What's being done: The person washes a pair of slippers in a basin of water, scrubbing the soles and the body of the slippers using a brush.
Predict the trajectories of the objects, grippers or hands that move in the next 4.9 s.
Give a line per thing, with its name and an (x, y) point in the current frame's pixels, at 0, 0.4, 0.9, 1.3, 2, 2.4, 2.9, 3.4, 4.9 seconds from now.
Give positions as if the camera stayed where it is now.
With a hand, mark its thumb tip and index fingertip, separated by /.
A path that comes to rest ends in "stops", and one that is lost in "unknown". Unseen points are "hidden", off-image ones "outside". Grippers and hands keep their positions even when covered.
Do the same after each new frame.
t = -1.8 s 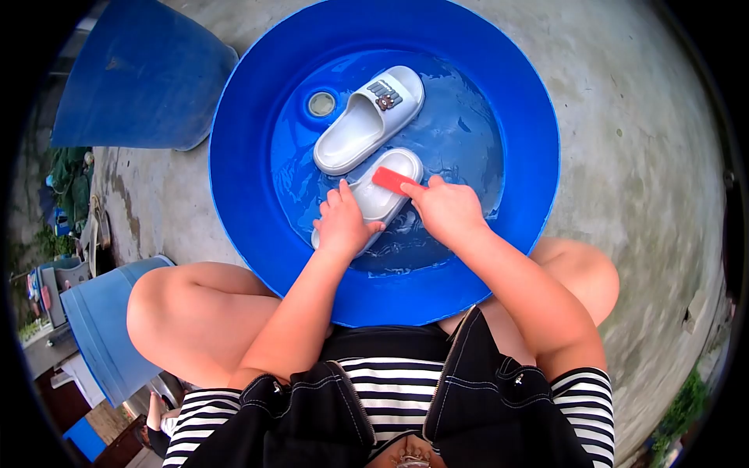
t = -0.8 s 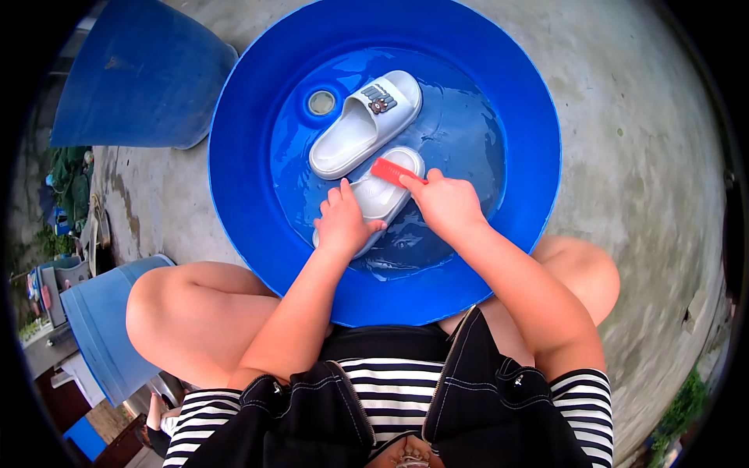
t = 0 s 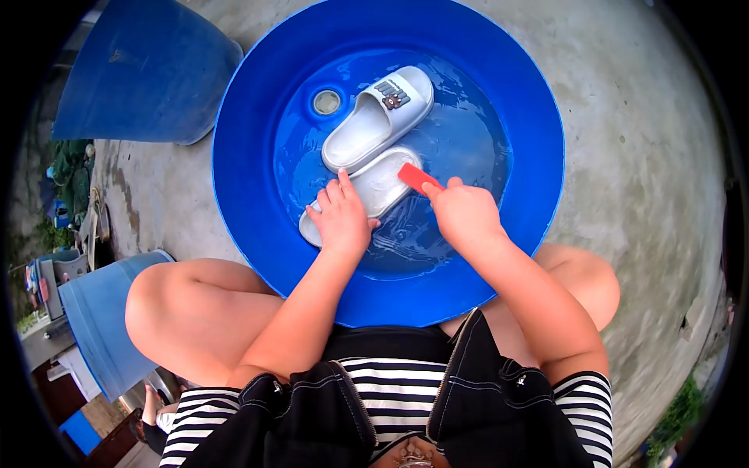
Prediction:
white slide slipper: (367, 192) (362, 192) (361, 202) (371, 209) (378, 204) (370, 198) (359, 203) (357, 205) (319, 195)
red scrubbing brush: (419, 180) (398, 191) (391, 202) (395, 210) (403, 197) (415, 177) (398, 204) (402, 198) (429, 182)
left hand: (374, 225)/(338, 171) (370, 225)/(335, 171) (368, 230)/(332, 181) (377, 239)/(346, 189) (375, 232)/(361, 185) (368, 228)/(353, 181) (349, 230)/(360, 191) (349, 219)/(324, 172) (369, 208)/(361, 177)
right hand: (439, 208)/(430, 194) (419, 216)/(409, 200) (412, 221)/(403, 207) (419, 227)/(411, 213) (425, 216)/(418, 202) (434, 200)/(428, 184) (419, 224)/(411, 212) (429, 216)/(416, 203) (458, 196)/(443, 184)

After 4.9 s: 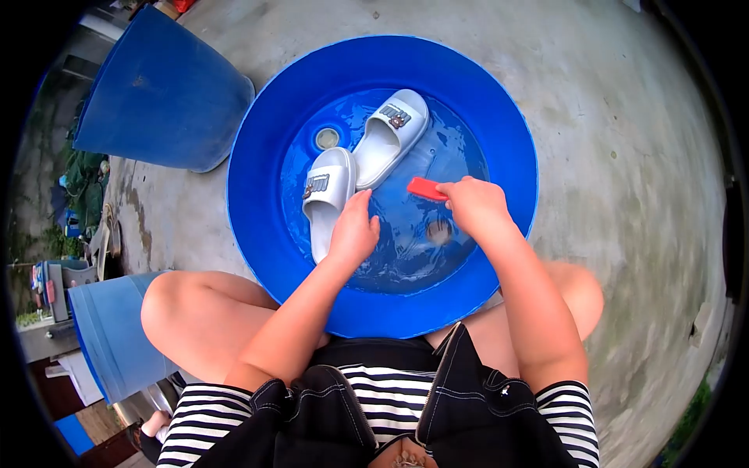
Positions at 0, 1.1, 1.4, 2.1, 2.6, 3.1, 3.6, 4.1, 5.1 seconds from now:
white slide slipper: (329, 201) (316, 221) stops
white slide slipper: (387, 137) (401, 179) (390, 195) (371, 206) (388, 204) (391, 207) (390, 202) (382, 197) (383, 200)
red scrubbing brush: (429, 190) (424, 165) (415, 204) (386, 217) (396, 202) (399, 204) (399, 195) (388, 186) (437, 172)
left hand: (375, 218)/(367, 189) (401, 204)/(377, 192) (387, 202)/(395, 202) (371, 232)/(358, 216) (384, 229)/(367, 210) (387, 233)/(373, 214) (388, 227)/(376, 213) (378, 221)/(370, 205) (361, 207)/(358, 189)
right hand: (456, 200)/(442, 192) (447, 186)/(439, 165) (442, 219)/(431, 198) (400, 239)/(400, 220) (408, 223)/(413, 207) (412, 221)/(415, 209) (410, 211)/(412, 196) (403, 203)/(403, 192) (457, 187)/(449, 173)

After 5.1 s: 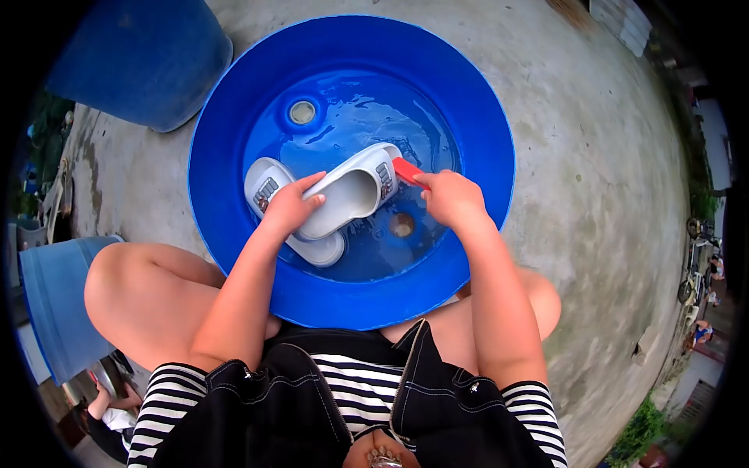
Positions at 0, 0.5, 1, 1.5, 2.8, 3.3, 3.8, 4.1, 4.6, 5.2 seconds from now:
white slide slipper: (348, 191) (358, 160) (360, 179) (375, 176) (337, 188) (335, 177) (328, 169) (328, 168) (337, 172) (329, 164)
red scrubbing brush: (411, 173) (436, 141) (408, 163) (363, 201) (328, 227) (360, 188) (322, 207) (317, 209) (405, 153) (332, 181)
left hand: (324, 196)/(322, 175) (326, 194)/(327, 174) (340, 224)/(311, 171) (341, 217)/(324, 171) (309, 217)/(307, 207) (306, 212)/(302, 199) (296, 204)/(293, 187) (294, 204)/(292, 184) (296, 207)/(297, 185) (295, 202)/(272, 175)
right hand: (429, 193)/(422, 176) (451, 167)/(449, 150) (424, 188)/(419, 172) (386, 226)/(377, 209) (361, 257)/(347, 235) (380, 219)/(374, 199) (354, 241)/(343, 218) (349, 250)/(336, 227) (414, 183)/(416, 161) (362, 218)/(351, 192)

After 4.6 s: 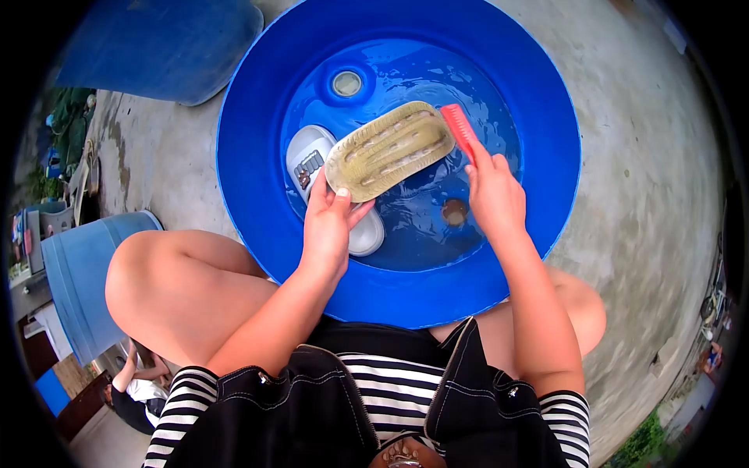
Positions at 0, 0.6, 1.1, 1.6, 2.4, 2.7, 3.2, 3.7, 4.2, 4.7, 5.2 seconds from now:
white slide slipper: (390, 151) (381, 141) (403, 158) (395, 151) (385, 143) (383, 142) (383, 141) (383, 141) (384, 143) (406, 163) (409, 165)
red scrubbing brush: (463, 133) (385, 162) (391, 164) (381, 181) (421, 164) (412, 171) (387, 196) (510, 145) (378, 178) (438, 147) (438, 148)
left hand: (344, 188)/(343, 163) (343, 183)/(316, 151) (360, 192)/(337, 160) (354, 191)/(331, 160) (336, 181)/(321, 152) (335, 181)/(321, 152) (335, 181)/(321, 154) (336, 180)/(320, 151) (334, 178)/(321, 153) (349, 187)/(341, 159) (365, 197)/(345, 160)
right hand: (472, 168)/(475, 143) (417, 204)/(407, 175) (416, 209)/(407, 177) (415, 223)/(403, 191) (442, 207)/(435, 178) (438, 215)/(430, 188) (424, 235)/(410, 208) (510, 175)/(517, 155) (415, 220)/(403, 189) (453, 182)/(450, 156) (450, 185)/(446, 161)

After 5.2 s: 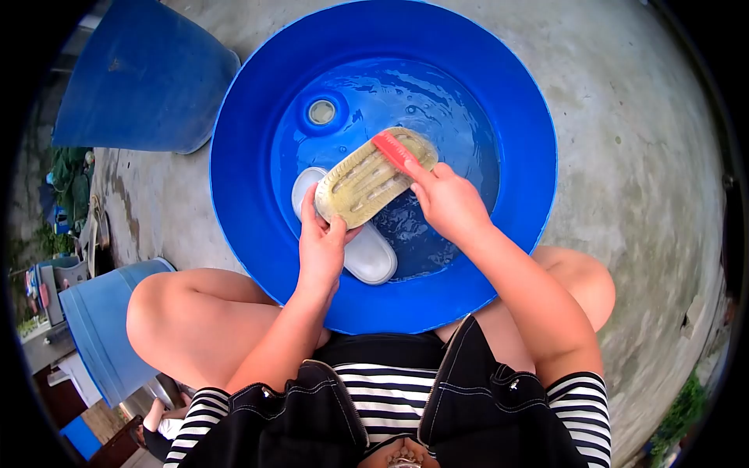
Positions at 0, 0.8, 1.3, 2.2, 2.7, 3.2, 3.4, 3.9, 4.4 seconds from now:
white slide slipper: (374, 177) (377, 180) (377, 179) (374, 172) (364, 168) (354, 167) (356, 166) (352, 165) (349, 163)
red scrubbing brush: (399, 156) (429, 151) (391, 165) (368, 174) (477, 127) (360, 174) (375, 165) (344, 203) (365, 191)
left hand: (338, 214)/(316, 184) (336, 212)/(317, 188) (336, 211)/(317, 188) (335, 210)/(312, 186) (329, 208)/(304, 181) (318, 207)/(296, 187) (322, 206)/(300, 184) (319, 208)/(297, 189) (319, 207)/(295, 189)
right hand: (417, 188)/(410, 166) (439, 179)/(436, 158) (410, 201)/(404, 176) (395, 216)/(385, 185) (479, 150)/(493, 131) (397, 204)/(383, 181) (402, 198)/(390, 174) (380, 234)/(361, 216) (404, 217)/(389, 198)

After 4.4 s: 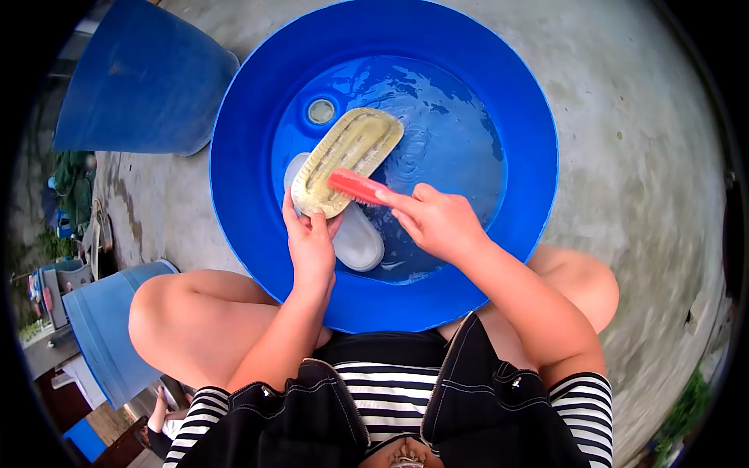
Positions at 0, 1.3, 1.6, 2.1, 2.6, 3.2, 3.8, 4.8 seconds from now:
white slide slipper: (346, 161) (342, 160) (358, 165) (375, 174) (368, 171) stops
red scrubbing brush: (362, 188) (350, 169) (400, 141) (369, 152) (339, 179) (412, 142) (347, 179) (350, 174)
left hand: (317, 205)/(293, 188) (311, 204)/(288, 186) (328, 207)/(304, 180) (337, 212)/(317, 181) (332, 211)/(310, 184) (331, 210)/(310, 182) stops
right hand: (401, 214)/(386, 196) (388, 201)/(373, 177) (416, 174)/(407, 154) (395, 188)/(385, 163) (379, 213)/(362, 189) (424, 170)/(418, 150) (382, 215)/(366, 191) (387, 206)/(371, 181)

